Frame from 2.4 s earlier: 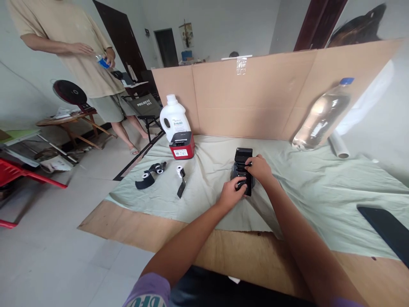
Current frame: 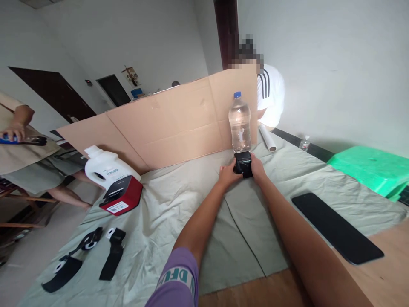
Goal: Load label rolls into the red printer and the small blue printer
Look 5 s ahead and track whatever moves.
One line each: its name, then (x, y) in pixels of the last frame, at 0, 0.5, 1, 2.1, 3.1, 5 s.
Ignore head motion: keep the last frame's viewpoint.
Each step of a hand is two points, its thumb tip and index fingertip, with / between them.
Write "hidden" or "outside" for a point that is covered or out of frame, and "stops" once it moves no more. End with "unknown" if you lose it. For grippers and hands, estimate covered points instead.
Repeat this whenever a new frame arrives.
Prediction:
red printer with black lid: (121, 196) (121, 196) (119, 196) (181, 208) (181, 211) (183, 212)
left hand: (244, 175)/(237, 158) (110, 194)/(108, 183) (105, 200)/(110, 196) (162, 226)/(165, 209) (161, 215)/(162, 225) (162, 216)/(168, 210)
right hand: (252, 152)/(245, 155) (201, 174)/(201, 163) (120, 205)/(131, 183) (183, 227)/(197, 196) (185, 226)/(196, 195) (187, 225)/(196, 193)

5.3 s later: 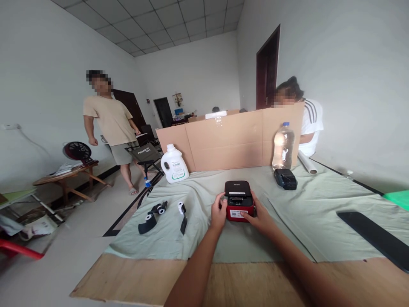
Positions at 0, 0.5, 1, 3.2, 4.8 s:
black label roll with white core: (182, 213) (182, 213) (182, 213) (182, 213) (227, 197)
black label roll with white core: hidden hidden hidden (175, 188) (177, 197)
right hand: (243, 212)/(251, 189) (242, 212)/(252, 190) (248, 191)/(246, 178) (183, 188)/(182, 182) (229, 187)/(230, 189)

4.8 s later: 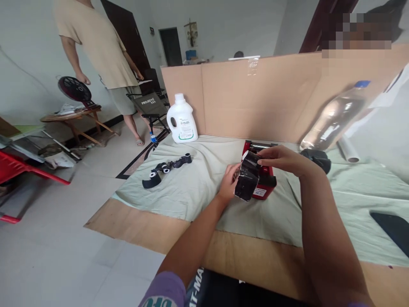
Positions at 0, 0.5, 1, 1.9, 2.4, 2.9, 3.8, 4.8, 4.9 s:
black label roll with white core: (248, 173) (254, 173) (256, 176) hidden hidden hidden hidden hidden hidden
right hand: (256, 163)/(253, 165) (260, 169)/(257, 167) (273, 146)/(272, 148) (271, 172)/(267, 158) (270, 173)/(267, 159) unknown

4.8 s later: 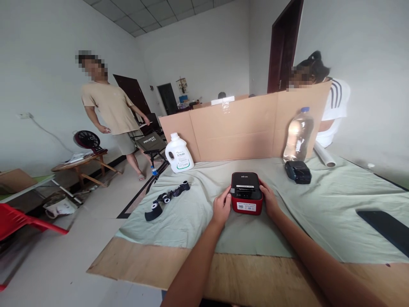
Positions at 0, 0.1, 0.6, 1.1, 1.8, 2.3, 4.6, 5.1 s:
red printer with black lid: (246, 194) (246, 194) (247, 193) (233, 190) (233, 189) (233, 190) (183, 173) (183, 174)
left hand: (229, 194)/(231, 186) (229, 194)/(231, 186) (233, 195)/(231, 186) (218, 188)/(218, 179) (217, 189)/(221, 185) (197, 182)/(196, 176) (174, 171)/(177, 173) (220, 206)/(222, 196)
right hand: (259, 185)/(255, 177) (261, 185)/(256, 177) (248, 206)/(258, 182) (232, 201)/(244, 177) (235, 202)/(240, 185) (236, 204)/(244, 180) (183, 181)/(187, 166) (286, 195)/(288, 192)

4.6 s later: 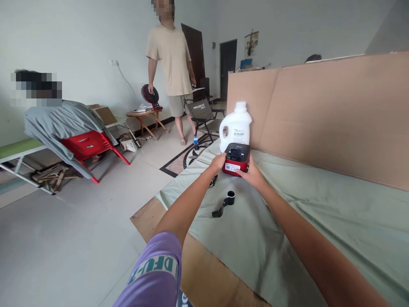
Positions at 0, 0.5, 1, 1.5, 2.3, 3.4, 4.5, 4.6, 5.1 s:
small dark blue printer: outside outside outside outside (348, 257) (352, 264) (342, 256) stops
left hand: (226, 154)/(229, 157) (297, 243)/(303, 227) outside/(387, 287) outside/(370, 265) (313, 231)/(321, 227) (312, 231)/(319, 229) (301, 234)/(320, 239) (301, 234)/(319, 240) (306, 236)/(319, 236)
right hand: (235, 171)/(245, 153) outside outside outside (323, 257)/(359, 260) (392, 281)/(380, 267) (368, 266)/(354, 244) (368, 266)/(354, 244) (376, 267)/(358, 245)

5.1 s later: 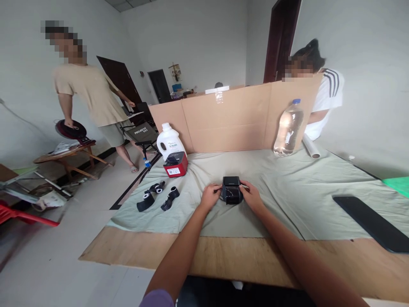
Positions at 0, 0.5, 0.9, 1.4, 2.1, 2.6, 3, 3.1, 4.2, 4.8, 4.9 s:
black label roll with white core: (171, 197) (171, 197) (171, 197) (171, 197) (171, 197) (171, 197) (171, 197) (171, 197) (191, 184) (221, 182) (221, 182)
black label roll with white core: hidden (232, 188) (232, 188) (231, 181) (199, 177) (169, 174) (160, 193) (160, 193) (169, 191) stops
left hand: (219, 191)/(225, 187) (220, 192)/(224, 186) (220, 191)/(223, 185) (220, 190)/(224, 185) (202, 179)/(200, 173) (176, 177)/(174, 176) (164, 198)/(162, 191) (164, 199)/(163, 191) (188, 179)/(185, 175) (220, 186)/(217, 186) (219, 185)/(218, 189)
right hand: (240, 186)/(238, 182) (240, 181)/(237, 176) (236, 183)/(235, 183) (236, 179)/(235, 176) (199, 170)/(201, 174) (214, 160)/(212, 160) (217, 158)/(216, 158) (217, 158)/(215, 158) (208, 164)/(205, 164) (223, 178)/(218, 178) (223, 177)/(219, 179)

